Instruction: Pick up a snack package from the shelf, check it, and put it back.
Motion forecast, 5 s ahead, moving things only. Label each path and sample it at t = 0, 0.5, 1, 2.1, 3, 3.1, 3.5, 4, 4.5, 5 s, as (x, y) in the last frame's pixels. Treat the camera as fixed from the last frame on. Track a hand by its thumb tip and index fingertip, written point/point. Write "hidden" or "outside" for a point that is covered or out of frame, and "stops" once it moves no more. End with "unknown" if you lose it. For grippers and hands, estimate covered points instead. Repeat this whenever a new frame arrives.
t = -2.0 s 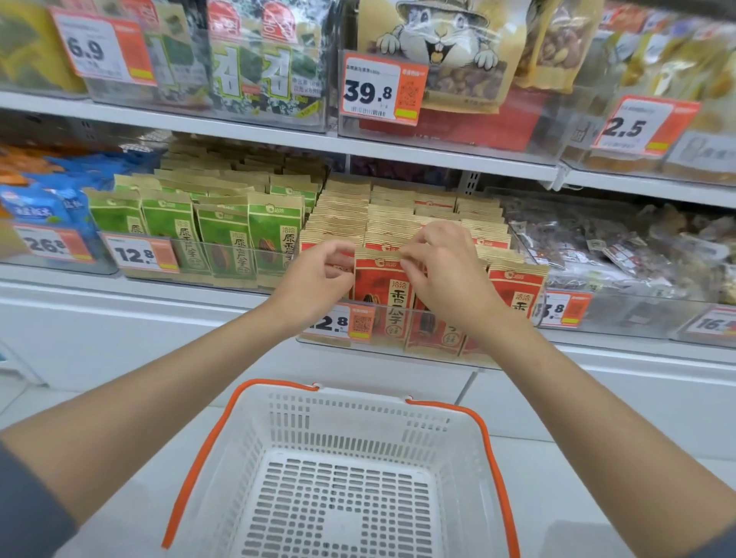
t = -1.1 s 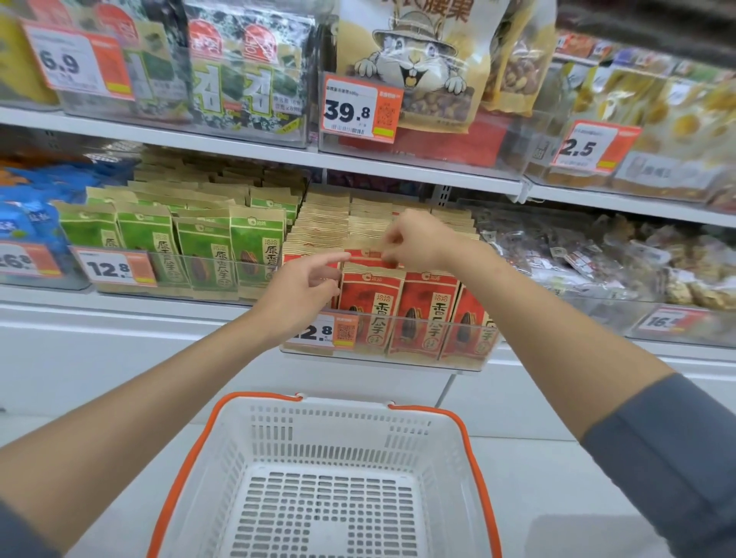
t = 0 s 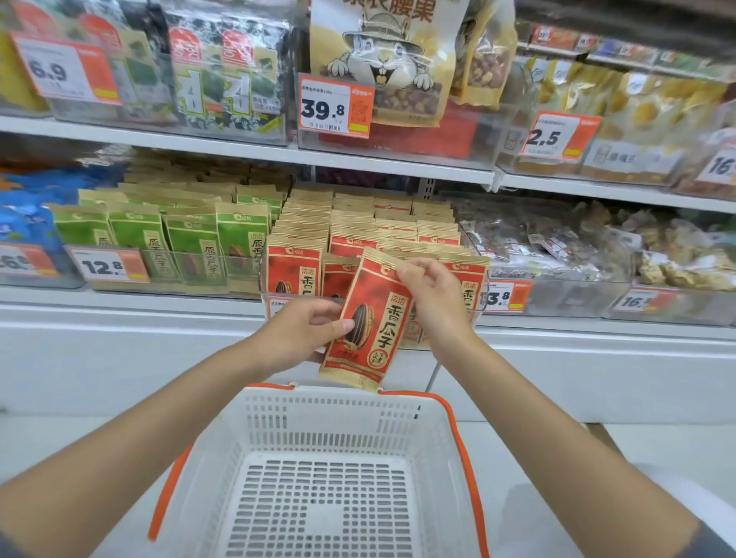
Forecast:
red sunflower seed packet: (369, 321) (374, 319) (359, 269) (344, 263) (364, 320) (358, 334) (367, 332) (370, 315) (348, 272) (344, 264)
left hand: (351, 323)/(359, 321) (352, 323)/(364, 314) (339, 278)/(343, 272) (360, 301)/(345, 256) (378, 344)/(390, 322) (380, 346)/(383, 335) (368, 349)/(384, 330) (350, 315)/(359, 289) (335, 278)/(326, 260) (319, 269)/(318, 252)
right hand: (399, 267)/(401, 269) (413, 268)/(406, 270) (340, 333)/(371, 293) (360, 334)/(358, 284) (393, 268)/(399, 250) (384, 272)/(393, 258) (394, 267)/(410, 283) (427, 268)/(414, 254) (342, 333)/(364, 293) (382, 314)/(364, 279)

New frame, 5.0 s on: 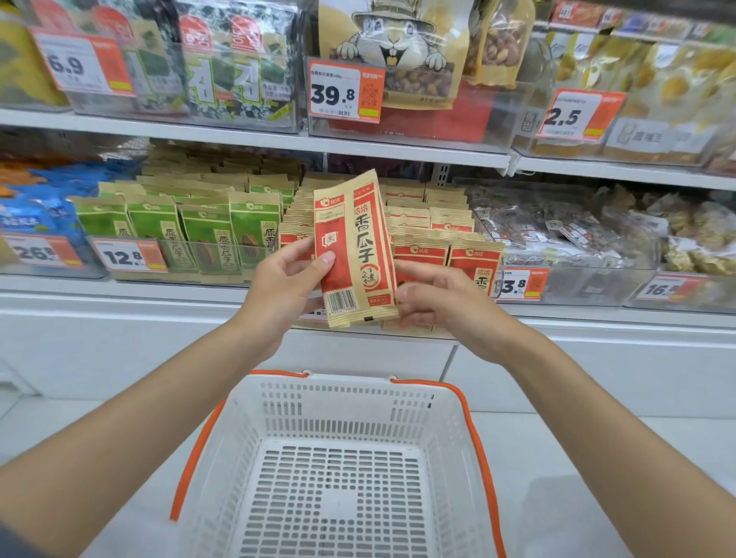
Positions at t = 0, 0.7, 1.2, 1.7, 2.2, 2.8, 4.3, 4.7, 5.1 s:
red sunflower seed packet: (354, 251) (346, 256) (374, 316) (384, 289) (396, 160) (367, 244) hidden hidden hidden
red sunflower seed packet: hidden hidden hidden hidden hidden hidden (372, 161) (377, 286) (391, 288)
left hand: (330, 256)/(328, 240) (367, 293)/(359, 240) (364, 353)/(400, 315) (361, 312)/(381, 289) (340, 268)/(345, 241) (350, 248)/(341, 209) (306, 197)/(320, 198) (366, 267)/(373, 291) (369, 271)/(379, 291)
right hand: (392, 301)/(375, 265) (366, 319)/(362, 265) (390, 271)/(386, 232) (400, 261)/(403, 237) (423, 138)/(422, 128) (374, 239)/(370, 242) (422, 117)/(416, 118) (390, 257)/(401, 243) (379, 321)/(384, 277)

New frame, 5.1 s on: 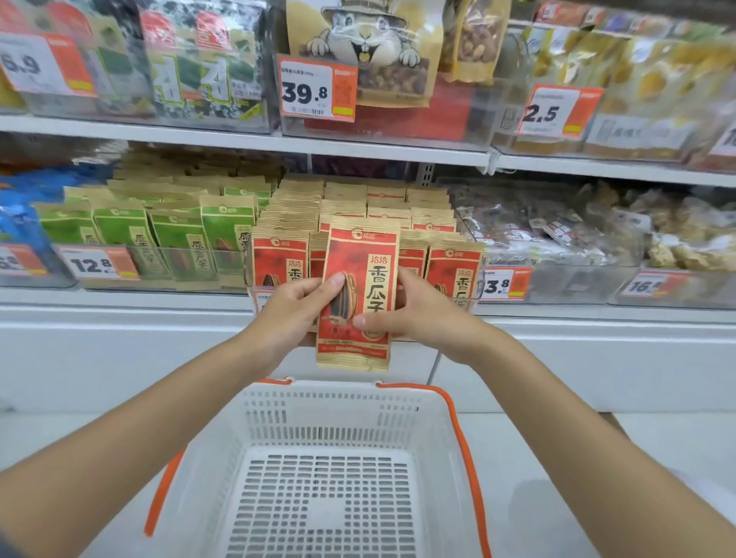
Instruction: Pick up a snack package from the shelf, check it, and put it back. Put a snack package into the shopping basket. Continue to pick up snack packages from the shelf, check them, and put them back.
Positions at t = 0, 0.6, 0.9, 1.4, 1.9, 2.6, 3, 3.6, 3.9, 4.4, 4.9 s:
red sunflower seed packet: (358, 293) (350, 308) (347, 303) (342, 310) (344, 312) (344, 368) (327, 454) (331, 513) stops
left hand: (343, 275)/(355, 295) (333, 283)/(335, 276) (331, 276)/(331, 270) (329, 276)/(333, 270) (328, 282)/(333, 273) (340, 377)/(347, 373) (314, 457)/(299, 436) (310, 412)/(308, 420) (316, 326)/(317, 335) (295, 261)/(298, 246) (277, 259)/(287, 242)
right hand: (352, 327)/(359, 281) (363, 330)/(349, 298) (370, 305)/(381, 239) (369, 302)/(376, 267) (370, 305)/(379, 273) (367, 325)/(379, 334) (360, 466)/(358, 465) (359, 429)/(356, 431) (353, 345)/(341, 357) (356, 200)/(344, 197) (351, 170)/(347, 180)

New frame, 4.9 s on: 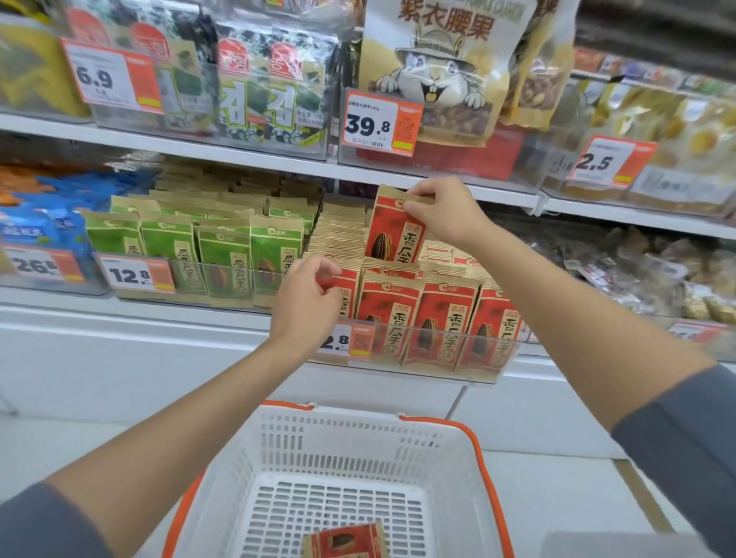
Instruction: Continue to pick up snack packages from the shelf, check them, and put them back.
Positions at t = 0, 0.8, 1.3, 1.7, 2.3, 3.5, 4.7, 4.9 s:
red sunflower seed packet: (397, 228) (398, 308) (396, 388) (398, 372) (411, 326) (388, 321) (413, 378) (420, 376)
left hand: (329, 287)/(341, 271) (351, 277)/(373, 301) (399, 359)/(403, 376) (401, 360)/(409, 355) (402, 337)/(404, 326) (415, 376)/(414, 325) (427, 415)/(436, 369) (422, 409)/(433, 371)
right hand: (408, 204)/(404, 213) (441, 255)/(430, 258) (409, 316)/(416, 341) (441, 318)/(436, 333) (392, 387)/(411, 324) (411, 408)/(398, 316) (424, 336)/(444, 305) (438, 322)/(458, 320)

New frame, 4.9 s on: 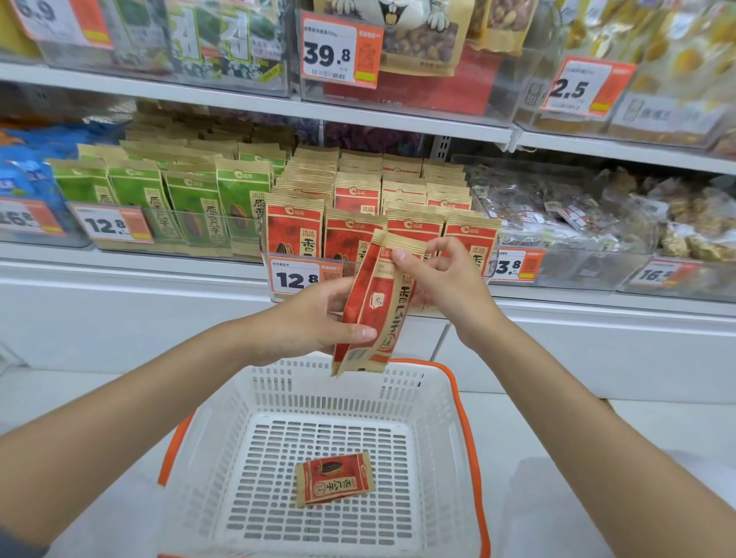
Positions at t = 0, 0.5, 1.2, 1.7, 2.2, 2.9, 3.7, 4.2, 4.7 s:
red sunflower seed packet: (377, 304) (376, 288) (362, 312) (367, 305) (342, 249) (355, 253) (381, 103) (354, 205) (356, 206)
left hand: (376, 332)/(390, 299) (355, 301)/(361, 269) (379, 315)/(384, 273) (374, 301)/(380, 273) (346, 253)/(340, 224) (338, 250)/(354, 241) (328, 196)/(324, 169) (330, 213)/(325, 191) (326, 203)/(326, 180)
right hand: (393, 253)/(417, 252) (427, 249)/(422, 254) (391, 249)/(385, 260) (398, 245)/(394, 257) (336, 332)/(342, 253) (352, 292)/(382, 225) (402, 118)/(426, 64) (371, 195)/(368, 198) (364, 190)/(363, 171)

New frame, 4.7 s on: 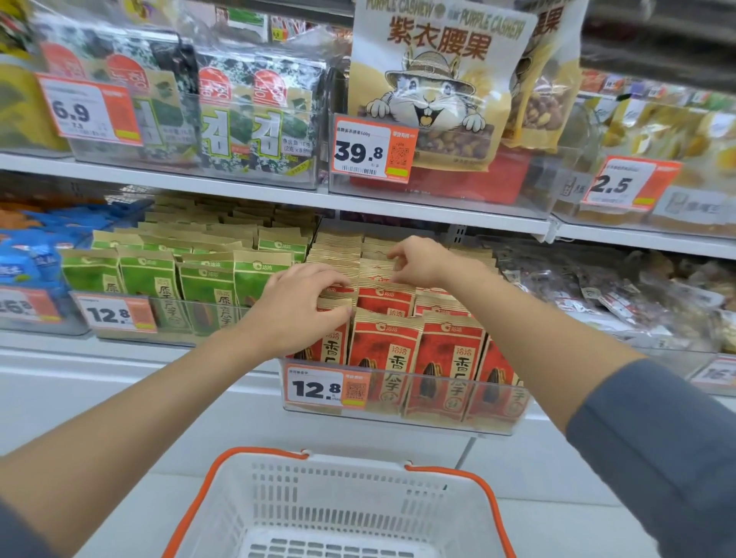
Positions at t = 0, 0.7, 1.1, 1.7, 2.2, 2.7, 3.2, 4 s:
red sunflower seed packet: hidden (405, 239) (425, 266) (422, 409) (399, 372) (380, 361) (384, 340) (407, 404)
left hand: (354, 302)/(353, 273) (338, 271)/(341, 246) (338, 265)/(349, 259) (405, 385)/(419, 400) (372, 352)/(390, 371) (354, 336)/(371, 352) (432, 406)/(392, 327) (400, 447)/(427, 390)
right hand: (391, 280)/(389, 258) (422, 200)/(421, 210) (481, 198)/(469, 206) (448, 329)/(455, 345) (437, 364)/(450, 328) (406, 449)/(393, 401) (394, 459)/(389, 379) (424, 382)/(434, 308)

